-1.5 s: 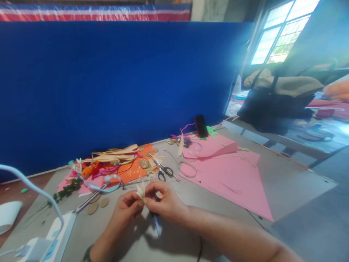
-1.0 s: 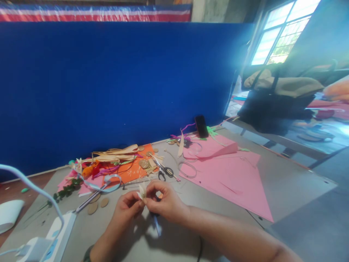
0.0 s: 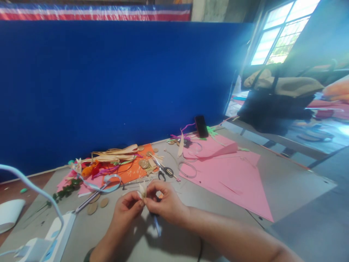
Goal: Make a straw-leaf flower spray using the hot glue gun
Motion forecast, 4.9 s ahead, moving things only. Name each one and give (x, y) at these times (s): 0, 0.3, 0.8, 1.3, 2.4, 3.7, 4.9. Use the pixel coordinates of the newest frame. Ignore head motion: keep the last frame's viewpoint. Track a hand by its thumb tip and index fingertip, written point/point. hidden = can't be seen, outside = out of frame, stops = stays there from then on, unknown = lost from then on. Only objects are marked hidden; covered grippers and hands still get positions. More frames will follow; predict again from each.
small cream straw flower: (142, 191) (143, 190) (141, 191) (142, 191) (137, 188) (121, 176) (128, 177)
left hand: (145, 199)/(141, 206) (145, 199)/(142, 203) (144, 198)/(142, 205) (145, 199)/(141, 204) (140, 193)/(137, 201) (126, 182)/(124, 182) (132, 183)/(130, 185)
right hand: (143, 201)/(147, 201) (143, 200)/(147, 200) (143, 201)/(146, 200) (143, 201)/(147, 201) (147, 197)/(140, 194) (156, 169)/(153, 161) (154, 173)/(155, 176)

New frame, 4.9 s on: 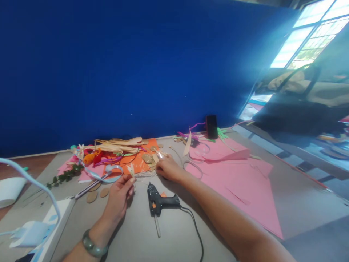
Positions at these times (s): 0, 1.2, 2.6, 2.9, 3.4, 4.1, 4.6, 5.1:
small cream straw flower: (131, 171) (133, 172) (131, 172) (135, 174) (131, 172) (139, 176) stops
left hand: (135, 177)/(133, 179) (136, 179)/(135, 181) (133, 178)/(132, 177) (136, 180)/(135, 179) (135, 179)/(133, 178) (141, 184)/(139, 182) stops
right hand: (158, 170)/(159, 172) (152, 169)/(155, 168) (147, 180)/(144, 168) (146, 179)/(145, 176) (146, 172)/(149, 174) (146, 178)/(144, 177) (142, 180)/(143, 178) (141, 180)/(143, 180)

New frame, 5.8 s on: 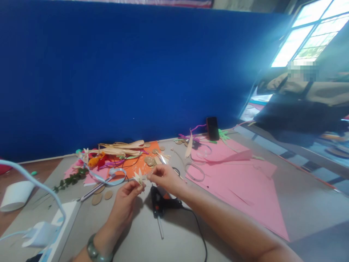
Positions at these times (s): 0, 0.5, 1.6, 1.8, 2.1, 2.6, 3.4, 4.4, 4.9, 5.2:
right hand: (147, 176)/(151, 179) (145, 181)/(150, 184) (146, 183)/(152, 185) (146, 184)/(150, 186) (146, 184)/(150, 186) (147, 184)/(151, 187) (146, 183)/(150, 186) stops

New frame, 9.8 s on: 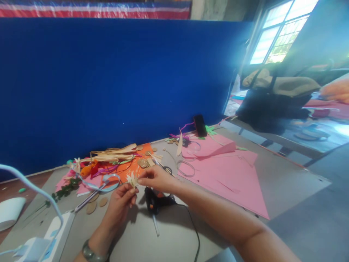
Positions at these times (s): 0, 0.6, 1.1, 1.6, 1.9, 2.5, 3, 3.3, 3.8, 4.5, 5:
black hot glue gun: (153, 200) (152, 202) (148, 175) (147, 179) (147, 179) (147, 181) stops
right hand: (139, 181)/(140, 182) (166, 206)/(159, 196) (157, 188)/(160, 190) (155, 191)/(160, 192) (152, 187)/(159, 193) (153, 189)/(157, 195) stops

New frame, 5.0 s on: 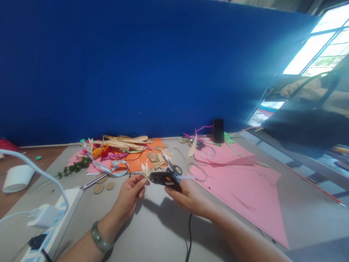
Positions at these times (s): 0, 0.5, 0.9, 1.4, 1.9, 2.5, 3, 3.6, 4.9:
small cream straw flower: (145, 171) (145, 171) (145, 171) (145, 171) (145, 170) (145, 171) (145, 171) (145, 170) (151, 177)
black hot glue gun: (164, 179) (164, 179) (164, 178) (164, 180) (164, 181) (165, 178) (165, 179) (166, 176) (162, 197)
left hand: (147, 178)/(146, 182) (147, 178)/(145, 182) (147, 179)/(146, 182) (147, 179)/(145, 182) (146, 178)/(144, 181) (148, 179)/(146, 182) (147, 179)/(146, 182) (147, 179)/(146, 182) (153, 185)/(151, 189)
right hand: (166, 187)/(169, 195) (165, 187)/(167, 192) (165, 187)/(167, 192) (167, 188)/(164, 189) (168, 189)/(166, 192) (166, 187)/(166, 191) (166, 187)/(166, 191) (169, 184)/(167, 188) (153, 184)/(156, 184)

